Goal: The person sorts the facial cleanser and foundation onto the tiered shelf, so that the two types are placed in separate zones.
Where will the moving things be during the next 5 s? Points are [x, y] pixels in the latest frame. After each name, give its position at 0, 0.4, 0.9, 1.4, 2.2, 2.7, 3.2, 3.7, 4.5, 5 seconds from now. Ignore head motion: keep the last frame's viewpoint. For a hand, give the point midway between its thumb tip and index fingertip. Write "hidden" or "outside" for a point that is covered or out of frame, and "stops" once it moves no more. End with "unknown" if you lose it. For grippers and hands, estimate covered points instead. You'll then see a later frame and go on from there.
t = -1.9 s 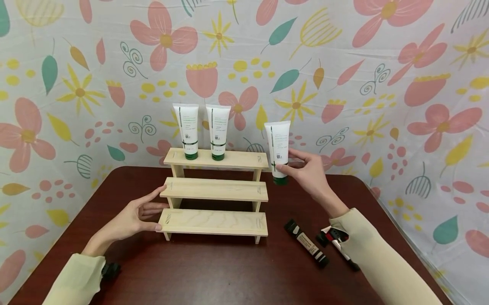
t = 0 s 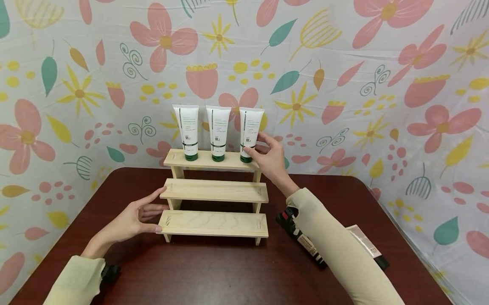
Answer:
right hand: [256, 140] [261, 141] [287, 167] [308, 200] [321, 227] [318, 240] [316, 243] [316, 242] [314, 247] [313, 239]

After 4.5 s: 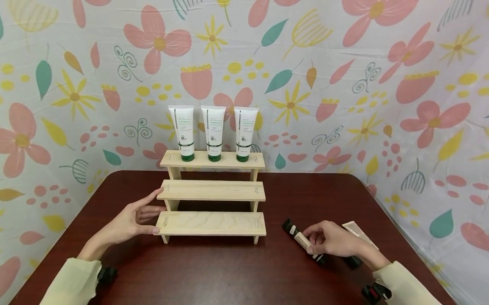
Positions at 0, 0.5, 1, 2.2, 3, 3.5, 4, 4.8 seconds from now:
black and beige foundation tube: [303, 241] [302, 233] [291, 214] [230, 177] [192, 168] [184, 169] stops
right hand: [312, 244] [310, 236] [300, 219] [238, 184] [198, 174] [191, 174] [189, 176] [211, 182]

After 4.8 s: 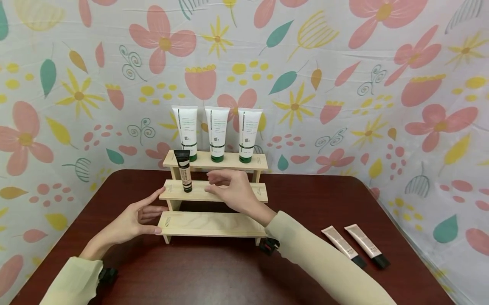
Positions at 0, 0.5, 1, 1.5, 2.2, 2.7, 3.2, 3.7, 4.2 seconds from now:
pale pink foundation tube with black cap: [342, 246] [342, 246] [342, 246] [342, 246] [342, 246] [342, 246] [343, 247] [334, 245] [329, 244]
right hand: [214, 182] [254, 189] [292, 200] [324, 213] [346, 235] [354, 245] [355, 247] [345, 244] [340, 241]

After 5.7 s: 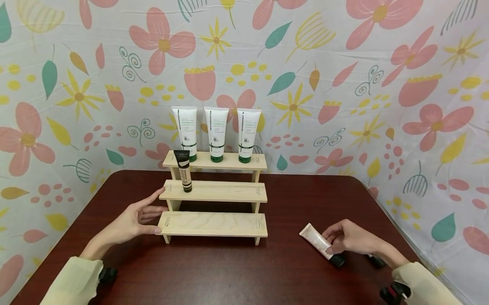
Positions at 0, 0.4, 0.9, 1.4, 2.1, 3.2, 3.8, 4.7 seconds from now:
pale pink foundation tube with black cap: [322, 244] [319, 244] [310, 241] [300, 227] [280, 213] [236, 189] [222, 178] [215, 172]
right hand: [334, 245] [330, 244] [321, 240] [311, 230] [290, 216] [245, 192] [231, 180] [224, 174]

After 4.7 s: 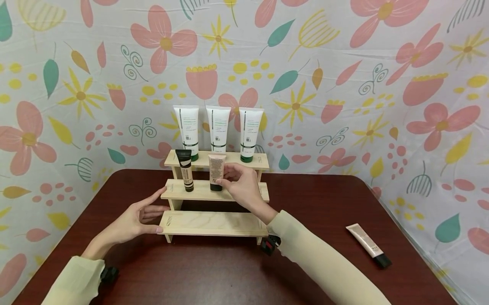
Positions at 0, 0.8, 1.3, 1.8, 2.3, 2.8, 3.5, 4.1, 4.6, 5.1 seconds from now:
right hand: [226, 174] [223, 176] [222, 177] [223, 177] [224, 177] [242, 182] [278, 204] [308, 218] [339, 225] [371, 233]

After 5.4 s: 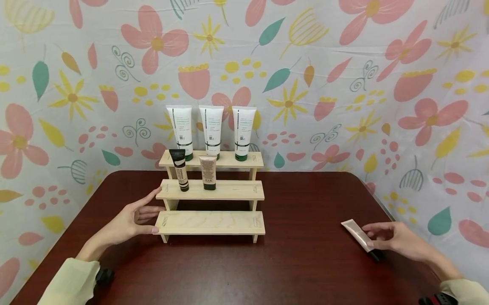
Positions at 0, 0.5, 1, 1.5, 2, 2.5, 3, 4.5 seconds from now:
pale pink foundation tube with black cap: [361, 240] [359, 238] [352, 236] [349, 237] [346, 238] [340, 232] [327, 223] [282, 191]
right hand: [374, 236] [370, 235] [367, 234] [363, 236] [360, 236] [353, 231] [341, 222] [296, 192]

